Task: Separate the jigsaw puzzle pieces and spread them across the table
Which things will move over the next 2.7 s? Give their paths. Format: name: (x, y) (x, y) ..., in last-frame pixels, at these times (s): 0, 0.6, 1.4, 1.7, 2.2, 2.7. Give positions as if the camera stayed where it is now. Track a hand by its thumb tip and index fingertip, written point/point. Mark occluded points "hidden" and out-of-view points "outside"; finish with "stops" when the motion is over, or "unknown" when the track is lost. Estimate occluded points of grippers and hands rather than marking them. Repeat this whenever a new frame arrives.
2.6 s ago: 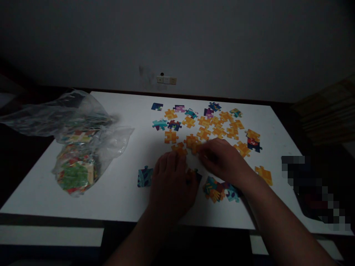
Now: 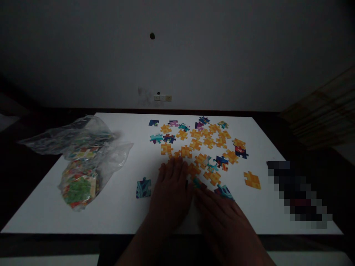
orange-yellow puzzle piece: (207, 200) (207, 200) (202, 191) (201, 189) (198, 194) (198, 194)
teal and orange puzzle piece: (200, 184) (199, 190) hidden hidden hidden (165, 199)
left hand: (188, 183)/(187, 165) (190, 185)/(195, 172) (202, 198)/(208, 191) (196, 205)/(208, 200) (173, 202)/(182, 198) (173, 230)/(178, 206)
right hand: (210, 218)/(194, 202) (239, 228)/(227, 214) (231, 217)/(225, 207) (221, 211)/(216, 200) (215, 218)/(206, 211) (213, 216)/(207, 211)

